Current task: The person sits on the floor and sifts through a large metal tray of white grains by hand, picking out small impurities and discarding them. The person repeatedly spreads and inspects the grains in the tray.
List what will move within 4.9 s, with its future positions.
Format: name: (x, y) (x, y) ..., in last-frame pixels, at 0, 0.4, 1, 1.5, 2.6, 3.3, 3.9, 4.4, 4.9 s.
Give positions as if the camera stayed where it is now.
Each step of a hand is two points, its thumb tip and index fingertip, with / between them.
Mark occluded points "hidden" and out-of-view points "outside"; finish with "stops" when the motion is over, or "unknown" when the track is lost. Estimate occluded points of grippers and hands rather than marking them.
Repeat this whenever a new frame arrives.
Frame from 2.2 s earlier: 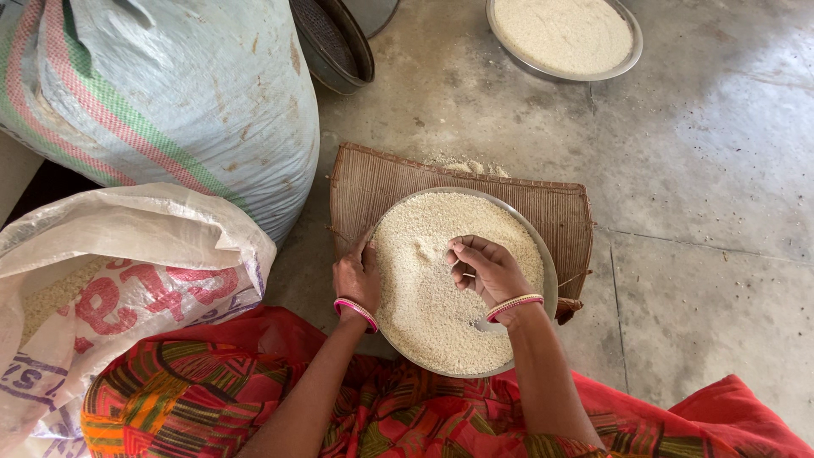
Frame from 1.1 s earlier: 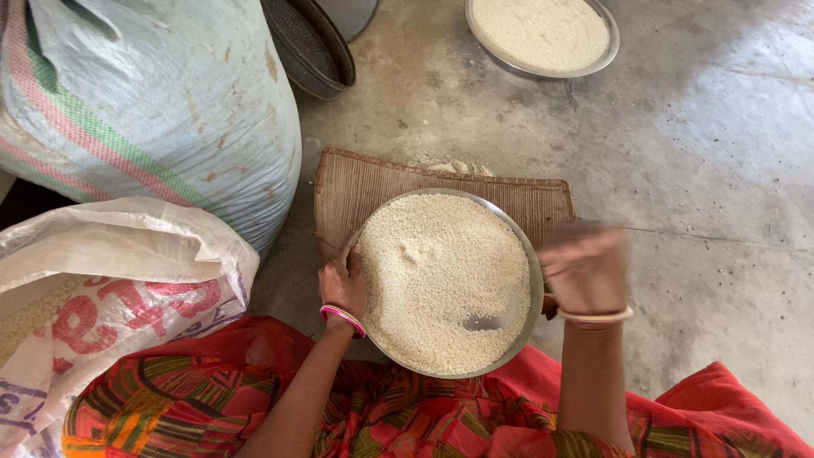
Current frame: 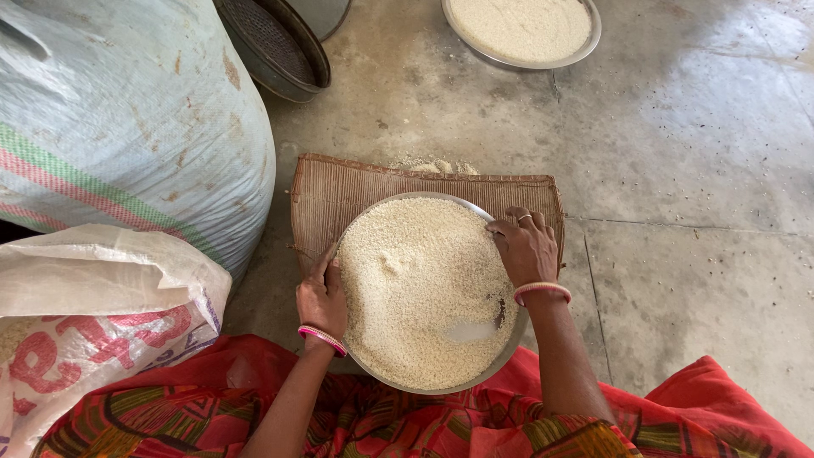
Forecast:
right hand: (495, 236)/(492, 227) (490, 235)/(490, 229) (427, 263)/(418, 257) (433, 260)/(414, 255) (422, 267)/(415, 251) (657, 250)/(632, 248) (359, 312)/(364, 305) (392, 274)/(386, 262) (460, 294)/(460, 293)

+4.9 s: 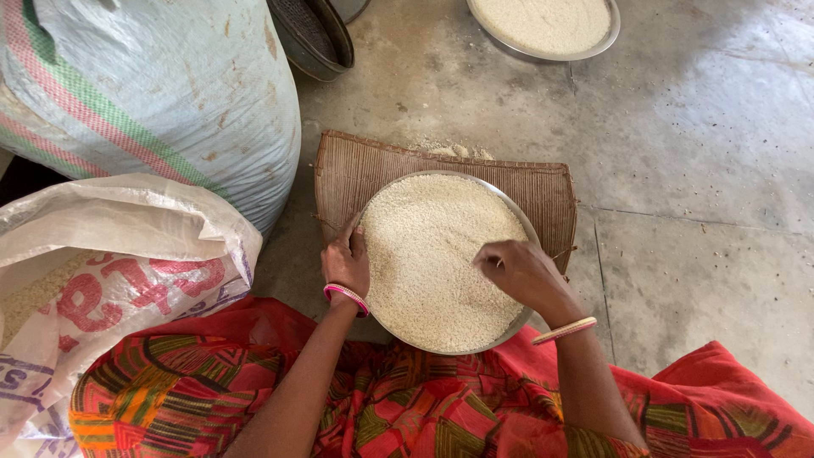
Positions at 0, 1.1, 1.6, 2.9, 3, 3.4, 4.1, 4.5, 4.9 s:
right hand: (480, 265)/(479, 266) (421, 326)/(404, 329) (444, 257)/(433, 248) (492, 227)/(485, 232) (495, 226)/(482, 233) (482, 230)/(466, 234) (472, 233)/(460, 237) (466, 235)/(458, 243) (467, 237)/(458, 244)

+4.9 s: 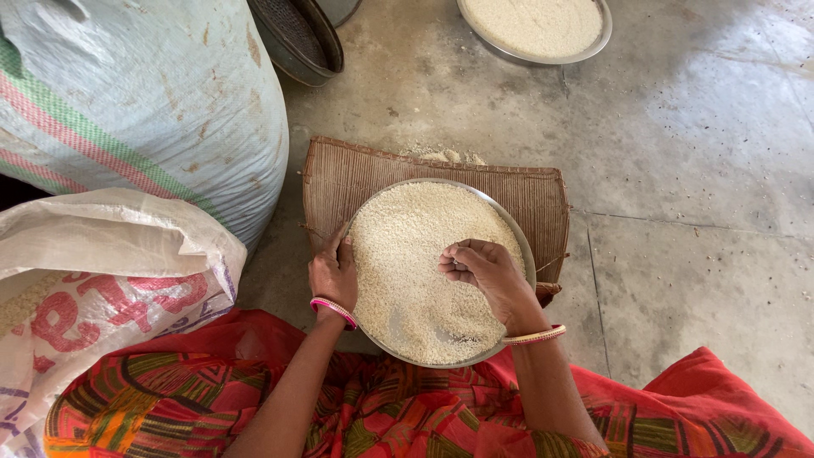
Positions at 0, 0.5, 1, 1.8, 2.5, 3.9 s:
right hand: (455, 250)/(446, 256) (449, 253)/(446, 254) (656, 229)/(629, 248) (366, 266)/(361, 245) (381, 282)/(377, 265) (360, 313)/(362, 297)

